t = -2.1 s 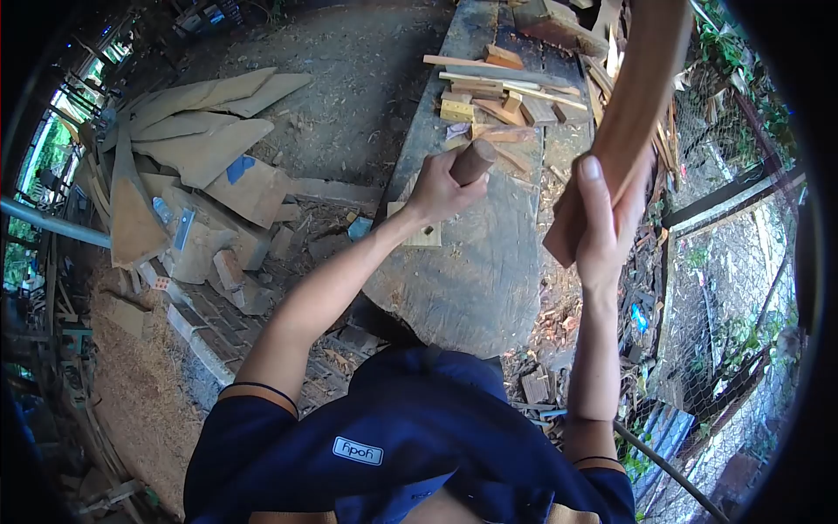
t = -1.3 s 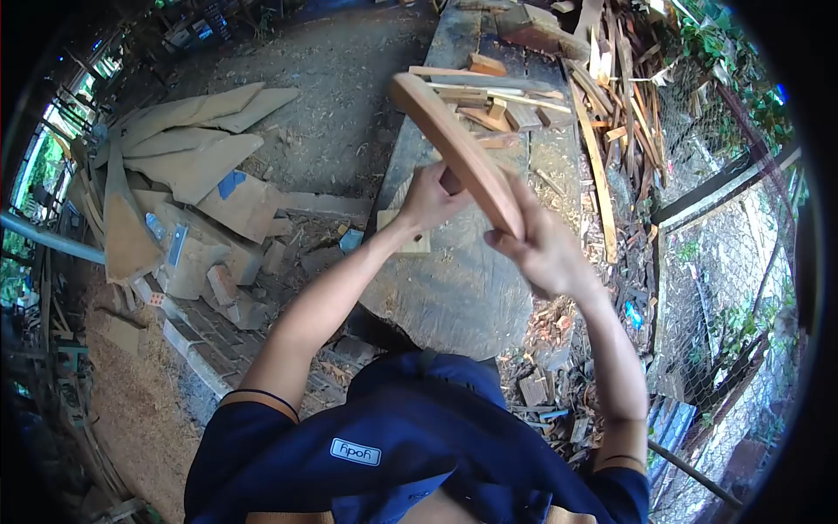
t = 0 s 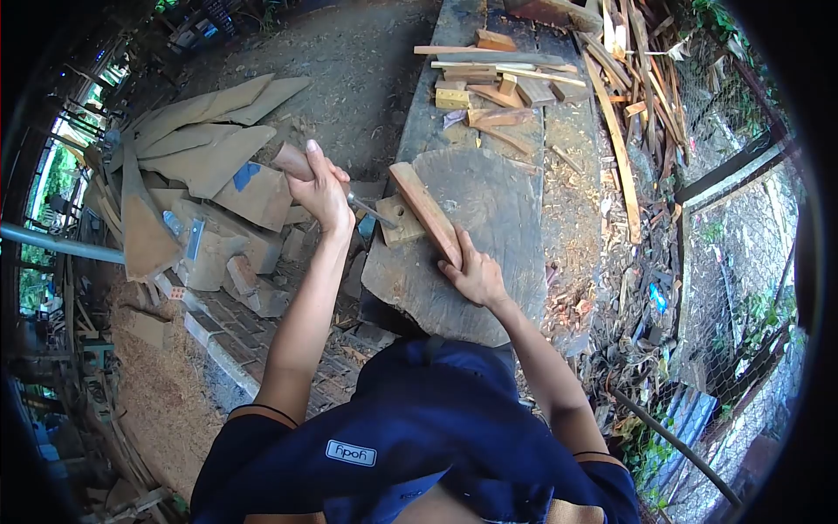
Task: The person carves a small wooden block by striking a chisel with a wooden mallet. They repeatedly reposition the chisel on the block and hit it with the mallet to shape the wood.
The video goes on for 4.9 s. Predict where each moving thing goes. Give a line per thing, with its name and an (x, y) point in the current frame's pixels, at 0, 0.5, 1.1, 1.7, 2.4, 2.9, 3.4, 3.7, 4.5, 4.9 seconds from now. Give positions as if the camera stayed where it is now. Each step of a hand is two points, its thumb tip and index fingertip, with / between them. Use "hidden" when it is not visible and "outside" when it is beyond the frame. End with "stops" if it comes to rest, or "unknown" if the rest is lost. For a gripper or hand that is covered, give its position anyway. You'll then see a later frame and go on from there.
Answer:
wooden-handled chisel: (330, 187) (334, 182) (360, 169) (369, 177) (340, 178) (319, 186) (348, 167) (344, 170) (370, 162) (388, 173)
long wooden stick mallet: (432, 219) (431, 219) (459, 181) (364, 85) (441, 166) (439, 222) hidden hidden (446, 51) (414, 71)
left hand: (310, 143)/(314, 157) (319, 137)/(301, 145) (376, 137)/(341, 141) (389, 156)/(347, 147) (349, 146)/(343, 156) (291, 147)/(298, 162) (351, 123)/(353, 142) (346, 127)/(346, 147) (389, 135)/(378, 140) (413, 154)/(393, 150)
right hand: (443, 265)/(459, 223) (442, 266)/(459, 224) (454, 205)/(470, 177) (377, 163)/(387, 53) (440, 208)/(455, 162) (439, 253)/(456, 221) unknown

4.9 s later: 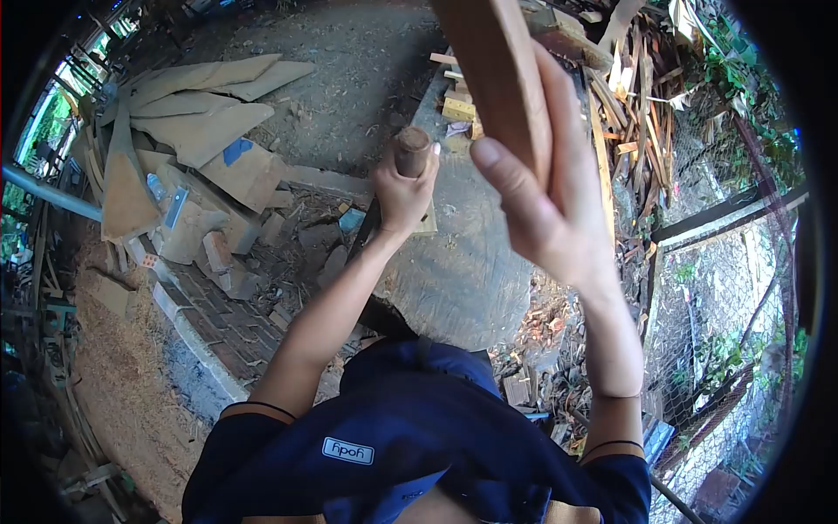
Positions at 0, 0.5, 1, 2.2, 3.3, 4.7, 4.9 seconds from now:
wooden-handled chisel: (410, 166) (356, 182) (318, 194) (380, 173) (395, 174) (459, 224) (463, 228)
long wooden stick mallet: (504, 79) (405, 144) (433, 221) (438, 221) (439, 218) (548, 228) (512, 198)
small pale wooden block with holes: (423, 217) (423, 217) (423, 217) (423, 217) (423, 217) (423, 217) (400, 217)
left hand: (438, 153)/(419, 145) (418, 140)/(406, 133) (293, 157)/(297, 163) (327, 150)/(382, 153) (390, 154)/(406, 155) (493, 224)/(484, 216) (491, 229)/(482, 218)
right hand: (477, 160)/(504, 67) (454, 218)/(466, 142) (441, 263)/(458, 228) (443, 261)/(461, 227) (443, 262)/(463, 228) (516, 284)/(533, 247) (497, 249)/(510, 225)

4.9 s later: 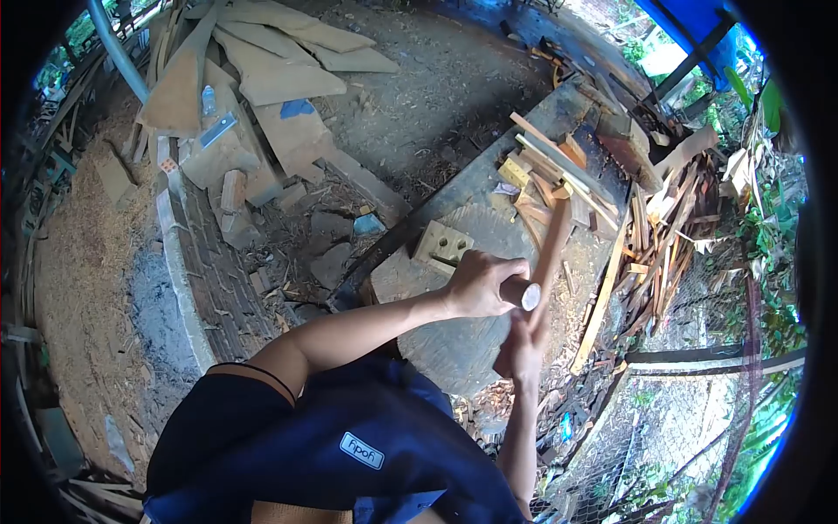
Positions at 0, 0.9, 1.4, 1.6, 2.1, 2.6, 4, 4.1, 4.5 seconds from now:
wooden-handled chisel: (498, 283) (413, 187) (428, 192) (395, 198) (387, 210) (395, 213) (452, 226) (449, 234) (377, 204)
long wooden stick mallet: (543, 275) (467, 268) (466, 269) (466, 270) (465, 271) (466, 270) (626, 205) (467, 215) (477, 270)
left hand: (520, 294)/(519, 282) (420, 156)/(417, 158) (456, 198)/(441, 191) (407, 165)/(404, 168) (381, 179)/(362, 173) (415, 197)/(385, 182) (478, 221)/(459, 202) (477, 223)/(457, 203) (380, 171)/(366, 173)
right hand: (513, 312)/(529, 296) (454, 308)/(476, 301) (455, 309)/(476, 300) (454, 310)/(475, 300) (454, 310)/(476, 301) (454, 310)/(476, 300) (512, 304)/(552, 248) (494, 299)/(525, 254) (469, 296)/(481, 289)

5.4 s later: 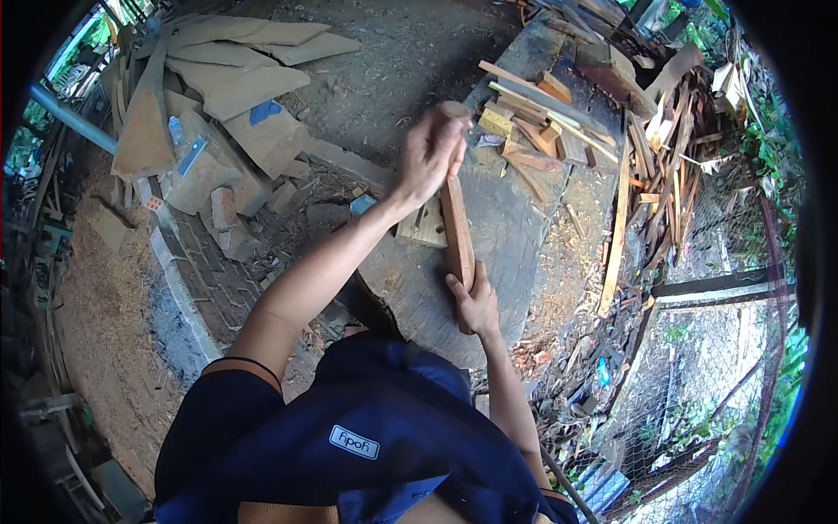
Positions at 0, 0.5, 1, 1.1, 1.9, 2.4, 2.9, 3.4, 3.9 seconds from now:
wooden-handled chisel: (443, 151) (470, 163) (474, 159) (476, 158) (495, 191) (492, 189) (493, 195) (361, 168) (368, 174)
long wooden stick mallet: (457, 236) (460, 238) (459, 238) (460, 237) (693, 256) (542, 194) (684, 213) (461, 243) (457, 241)
left hand: (450, 121)/(471, 126) (496, 144)/(496, 152) (508, 141)/(501, 152) (513, 140)/(504, 152) (524, 192)/(519, 171) (522, 191)/(511, 174) (519, 201)/(508, 184) (354, 122)/(353, 134) (369, 157)/(366, 142)
right hand: (451, 276)/(471, 264) (453, 276)/(472, 267) (452, 276)/(471, 265) (452, 276)/(471, 265) (635, 251)/(639, 212) (564, 245)/(580, 220) (598, 243)/(593, 227) (459, 274)/(478, 253) (449, 271)/(469, 259)

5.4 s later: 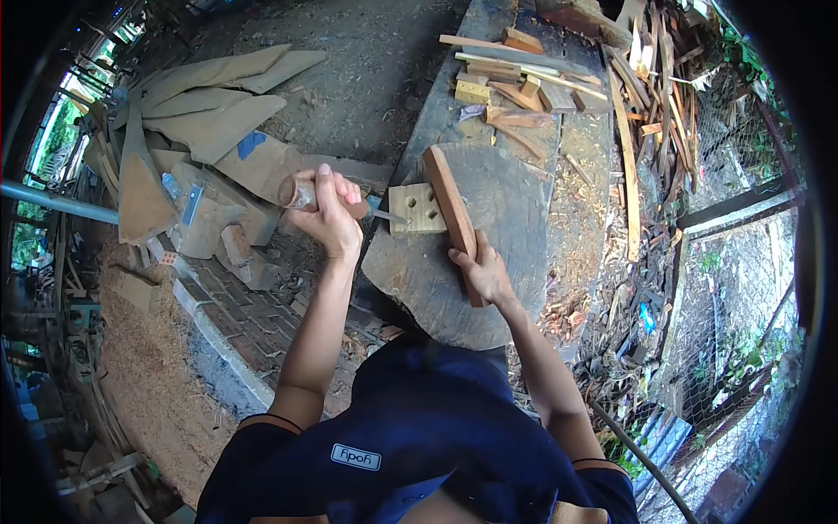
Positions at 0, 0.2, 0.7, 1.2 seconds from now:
wooden-handled chisel: (334, 200) (334, 201) (380, 183) (410, 191)
long wooden stick mallet: (456, 223) (455, 222) (486, 106) (436, 135)
left hand: (324, 165)/(320, 176) (331, 164)/(327, 176) (399, 154)/(390, 167) (436, 172)/(422, 175)
right hand: (454, 253)/(472, 238) (453, 253)/(473, 237) (470, 198)/(490, 138) (460, 278)/(494, 194)

